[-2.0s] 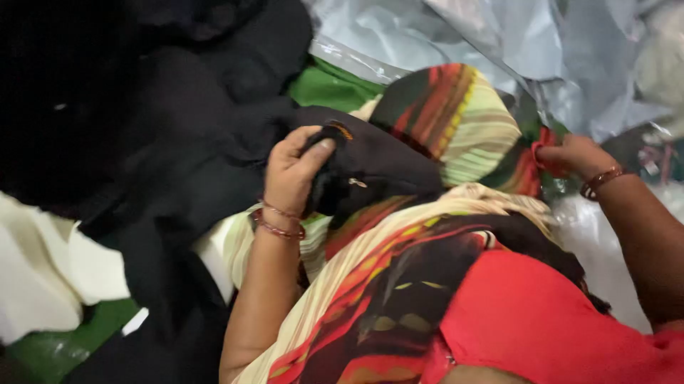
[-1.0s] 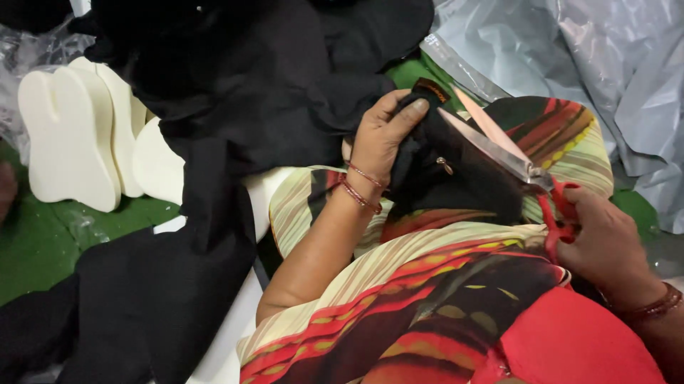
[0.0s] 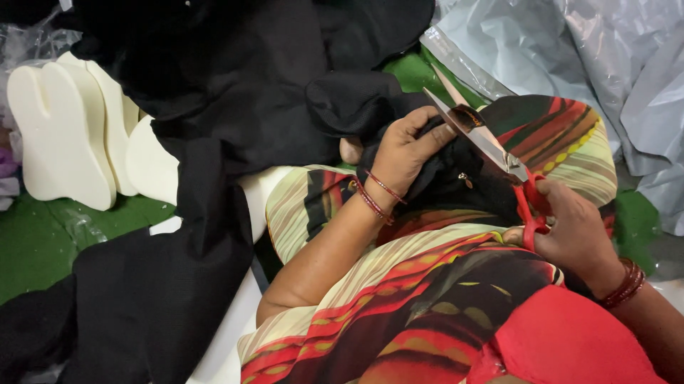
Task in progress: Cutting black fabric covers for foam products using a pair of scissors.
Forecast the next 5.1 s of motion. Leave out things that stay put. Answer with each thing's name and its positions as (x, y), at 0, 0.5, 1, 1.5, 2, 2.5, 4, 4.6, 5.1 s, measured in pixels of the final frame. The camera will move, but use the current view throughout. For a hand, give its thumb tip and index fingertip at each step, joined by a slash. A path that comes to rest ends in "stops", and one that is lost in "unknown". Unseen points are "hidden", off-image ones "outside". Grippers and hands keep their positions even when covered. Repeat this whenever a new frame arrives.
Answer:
red-handled scissors: (511, 166) (514, 170) (512, 181) (513, 181) (513, 179) (514, 181) (536, 179) (522, 178) (520, 176)
black zippered fabric cover: (438, 165) (435, 168) (429, 169) (427, 171) stops
left hand: (451, 130)/(460, 117) (452, 130)/(463, 122) (453, 139)/(463, 131) (453, 143)/(464, 140) (452, 151)/(461, 148) (452, 153)/(465, 146) (440, 144)/(451, 134) (441, 147)/(453, 138) (442, 151)/(456, 137)
right hand: (503, 237)/(533, 190) (510, 238)/(536, 193) (517, 244)/(530, 210) (519, 247)/(529, 208) (515, 246)/(534, 200) (515, 244)/(533, 200) (535, 238)/(562, 199) (538, 229)/(554, 198) (521, 236)/(549, 201)

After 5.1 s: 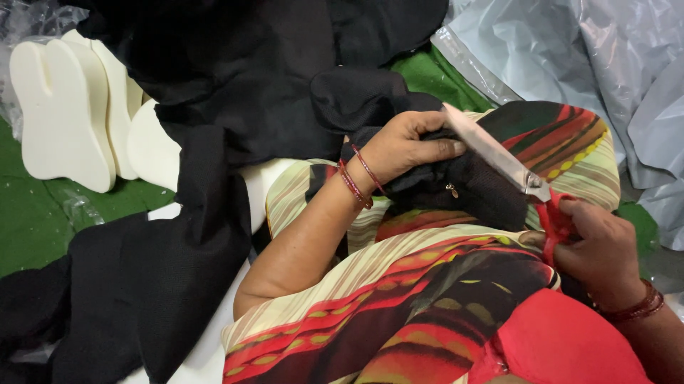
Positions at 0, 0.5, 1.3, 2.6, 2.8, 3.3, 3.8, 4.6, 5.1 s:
red-handled scissors: (531, 182) (657, 215) hidden (522, 184) (523, 184) (564, 163) (644, 150) hidden hidden
black zippered fabric cover: (440, 174) (442, 149) (441, 154) (436, 182) (435, 182) (448, 166) (440, 149) (443, 144) (418, 139)
left hand: (458, 150)/(472, 138) (410, 114)/(422, 101) (422, 140)/(428, 132) (442, 159)/(448, 143) (442, 158)/(448, 143) (440, 144)/(446, 133) (407, 118)/(415, 107) (417, 149)/(424, 115) (373, 154)/(381, 139)
right hand: (529, 242)/(559, 208) (619, 216)/(611, 218) unknown

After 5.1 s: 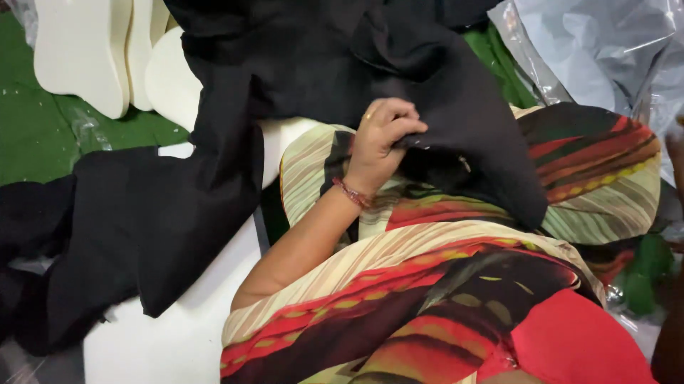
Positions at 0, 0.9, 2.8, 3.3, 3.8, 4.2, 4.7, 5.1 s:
red-handled scissors: hidden hidden hidden hidden hidden (536, 176) (498, 182) (505, 177)
black zippered fabric cover: (460, 133) (462, 107) (397, 143) (392, 145) (426, 174) (418, 174) stops
left hand: (407, 142)/(421, 127) (488, 146)/(483, 135) (492, 148)/(487, 118) (480, 155)/(481, 125) (479, 141)/(469, 123) (461, 148)/(466, 138) (461, 157)/(471, 142) (469, 156)/(478, 151)

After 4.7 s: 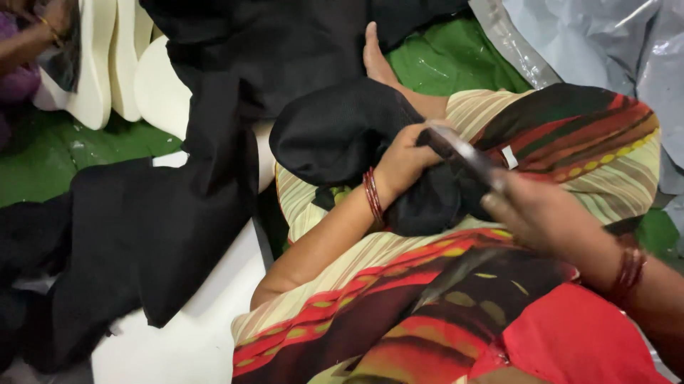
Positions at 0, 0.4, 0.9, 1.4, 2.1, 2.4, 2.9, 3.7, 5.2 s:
red-handled scissors: (486, 176) (493, 172) (536, 147) (492, 168) (523, 141) (565, 166) hidden hidden hidden
black zippered fabric cover: (401, 176) (403, 172) (408, 177) (406, 177) (413, 188) (415, 187) (413, 168) (412, 170) (414, 182)
left hand: (449, 153)/(458, 138) (456, 152)/(465, 146) (448, 155)/(455, 142) (451, 154)/(456, 150) (453, 172)/(458, 161) (460, 162)/(462, 140) (462, 171)/(476, 141) (468, 172)/(481, 145) (466, 168)/(478, 153)
right hand: (492, 191)/(499, 181) (487, 192)/(487, 166) (524, 162)/(529, 154) (489, 187)/(490, 166) (514, 166)/(522, 155) (558, 185)/(579, 178) (527, 173)/(516, 158) (508, 156)/(509, 152) (489, 159)/(491, 139)

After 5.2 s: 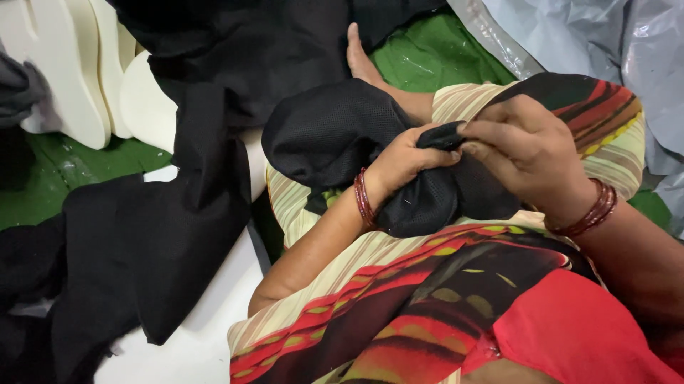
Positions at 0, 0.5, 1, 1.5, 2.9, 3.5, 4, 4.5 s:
red-handled scissors: hidden (487, 158) (487, 158) (487, 158) (528, 161) (500, 163) (501, 166) (520, 161)
black zippered fabric cover: (401, 176) (404, 180) (402, 181) (395, 163) (365, 173) (370, 177) stops
left hand: (453, 160)/(464, 144) (448, 149)/(464, 127) (442, 145)/(462, 131) (417, 119)/(435, 115) (370, 119)/(399, 120) (385, 141)/(404, 130) (392, 144)/(410, 133) (401, 141)/(418, 134)
right hand: (471, 148)/(472, 128) (490, 123)/(491, 129) (472, 139)/(478, 127) (621, 165)/(620, 157) (534, 221)/(566, 175) (515, 220)/(538, 165) (518, 222)/(535, 169) (526, 220)/(555, 184)

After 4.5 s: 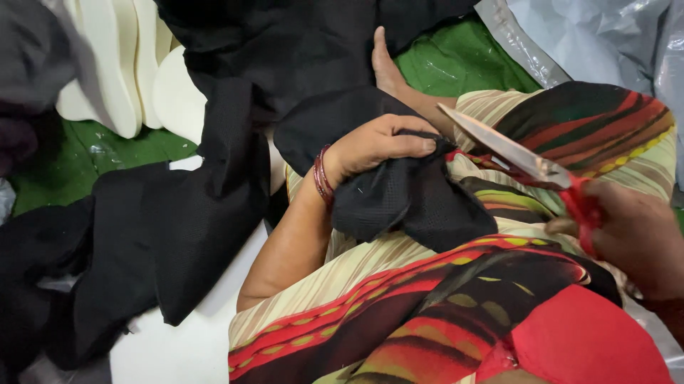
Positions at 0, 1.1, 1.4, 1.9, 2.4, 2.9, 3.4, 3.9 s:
red-handled scissors: (549, 173) (559, 182) (559, 184) (559, 180) (588, 165) (630, 154) (617, 159) (615, 150)
black zippered fabric cover: (393, 181) (392, 188) (392, 190) (392, 189) (423, 166) (448, 156) (433, 162) (429, 167)
left hand: (425, 147)/(442, 140) (432, 164)/(447, 149) (435, 165)/(447, 151) (437, 165)/(449, 152) (446, 117)/(461, 57) (463, 82)/(480, 35) (466, 94)/(472, 85) (464, 105)/(473, 97)
right hand: (548, 233)/(581, 198) (570, 240)/(598, 199) (564, 244)/(601, 207) (570, 237)/(600, 208) (604, 221)/(623, 196) (611, 216)/(653, 188) (631, 230)/(652, 206) (629, 217)/(654, 194)

